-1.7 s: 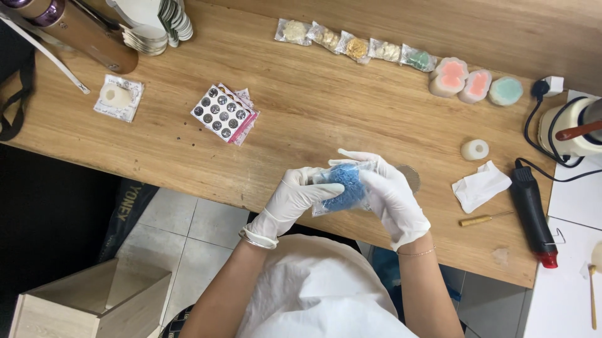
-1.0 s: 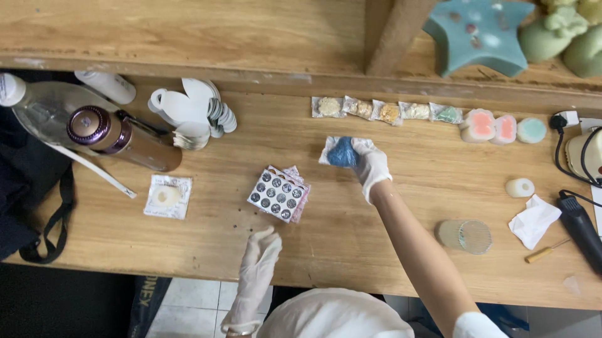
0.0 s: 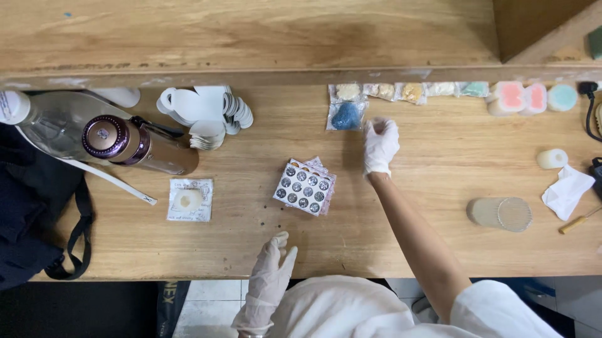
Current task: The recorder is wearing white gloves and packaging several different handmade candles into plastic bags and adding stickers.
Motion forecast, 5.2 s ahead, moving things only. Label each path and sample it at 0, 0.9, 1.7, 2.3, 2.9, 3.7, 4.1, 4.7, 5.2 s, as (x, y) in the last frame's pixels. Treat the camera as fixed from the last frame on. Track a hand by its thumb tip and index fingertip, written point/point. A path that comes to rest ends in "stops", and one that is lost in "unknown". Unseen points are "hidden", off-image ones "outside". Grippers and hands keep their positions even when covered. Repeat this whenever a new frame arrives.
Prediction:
printed clear plastic bag: hidden (326, 161) (460, 194) (477, 210) (567, 254) (544, 217) (534, 264) (433, 245) (478, 244)
left hand: (294, 252)/(282, 235) (336, 200)/(307, 165) (423, 218)/(437, 176) (461, 219)/(467, 198) (554, 209)/(546, 200) (555, 217)/(558, 205) (562, 330)/(556, 210) (447, 286)/(424, 201) (508, 299)/(488, 200)
right hand: (364, 123)/(374, 122) (335, 149)/(339, 152) (505, 192)/(502, 193) (542, 186)/(527, 183) (597, 219)/outside (506, 228)/(516, 220) (533, 292)/(550, 284) outside outside

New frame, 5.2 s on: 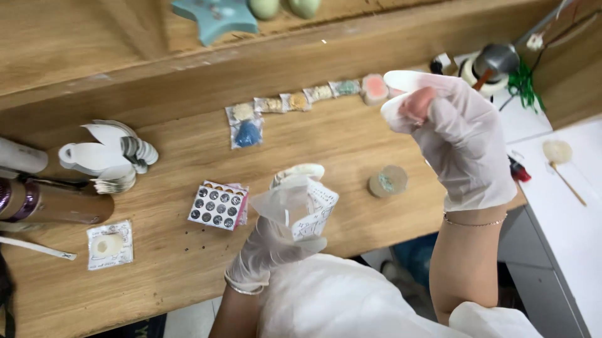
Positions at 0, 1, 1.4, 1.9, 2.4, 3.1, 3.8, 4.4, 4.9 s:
printed clear plastic bag: (303, 208) (368, 199) (385, 204) (364, 196) (360, 190) (378, 202) (385, 198) (393, 202) (386, 200)
small pink egg-shaped candle: (418, 103) (392, 170) (394, 172) (386, 169) (392, 178) (395, 176) (398, 170) (399, 169) (396, 174)
left hand: (325, 244)/(312, 173) (383, 218)/(384, 188) (398, 219)/(394, 183) (382, 214)/(380, 179) (369, 200)/(377, 180) (393, 214)/(388, 184) (403, 210)/(394, 180) (410, 207)/(398, 177) (407, 210)/(395, 182)
right hand: (440, 109)/(412, 102) (395, 168)/(393, 179) (395, 169)/(388, 178) (384, 178)/(380, 173) (385, 187)/(391, 172) (400, 170)/(391, 179) (401, 169)/(389, 170) (410, 169)/(390, 168) (402, 176)/(390, 180)

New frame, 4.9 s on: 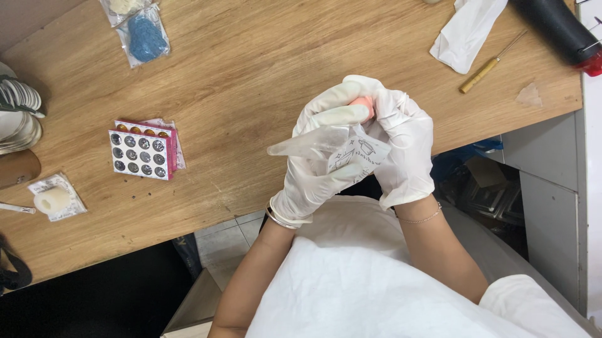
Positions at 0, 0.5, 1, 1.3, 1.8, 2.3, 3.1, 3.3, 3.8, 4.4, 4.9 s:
printed clear plastic bag: (340, 152) (357, 165) (311, 143) (294, 137) (281, 132) (235, 137) (227, 151) (234, 149) (239, 158) (246, 166) (259, 163)
small pink egg-shaped candle: (362, 107) (365, 109) (354, 110) (338, 104) (366, 98) (336, 103) (234, 123) (242, 129) (263, 152) (268, 159) (271, 159)
left hand: (372, 167)/(359, 121) (380, 165)/(370, 121) (340, 157)/(342, 112) (288, 146)/(322, 99) (273, 162)/(297, 103) (242, 152)/(242, 129) (237, 163)/(234, 151) (234, 165)/(224, 144) (250, 211)/(169, 138) (250, 189)/(239, 147) (262, 190)/(238, 131)
right hand: (384, 93)/(367, 96) (383, 96)/(372, 98) (388, 87)/(374, 89) (368, 107)/(366, 78) (368, 107)/(356, 85) (352, 104)/(314, 73) (226, 135)/(240, 111) (229, 136)/(248, 117) (259, 164)/(264, 140) (272, 167)/(278, 149) (277, 167)/(287, 150)

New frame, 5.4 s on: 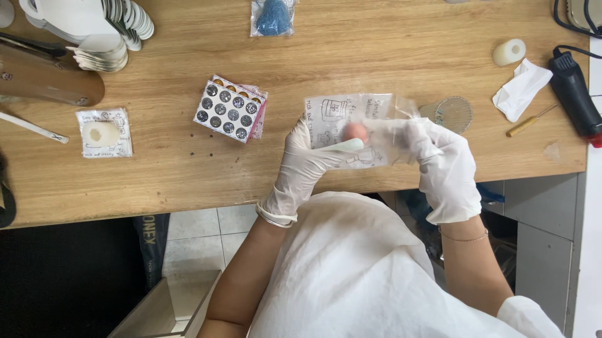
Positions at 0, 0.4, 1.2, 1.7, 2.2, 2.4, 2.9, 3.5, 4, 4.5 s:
printed clear plastic bag: (357, 131) (363, 130) (392, 126) (382, 142) (371, 136) (372, 128) (355, 122) (354, 132) (358, 66) outside
small pink egg-shaped candle: (356, 134) (350, 139) (359, 142) (383, 167) (372, 155) (374, 156) (364, 147) (360, 139) (372, 67) outside
left hand: (359, 146)/(344, 112) (364, 150)/(349, 108) (346, 146)/(317, 84) (360, 136)/(367, 132) (344, 127)/(347, 119) (353, 149)/(314, 71) (353, 155)/(350, 106) (340, 138)/(345, 119) (293, 145)/(264, 114) (255, 222)/(237, 206)
right hand: (407, 128)/(392, 132) (453, 124)/(368, 123) (396, 145)/(392, 132) (426, 126)/(434, 108) (392, 129)/(394, 111) (397, 113)/(397, 116) (379, 129)/(376, 132) (366, 137)/(391, 81) (369, 71)/(374, 67) outside

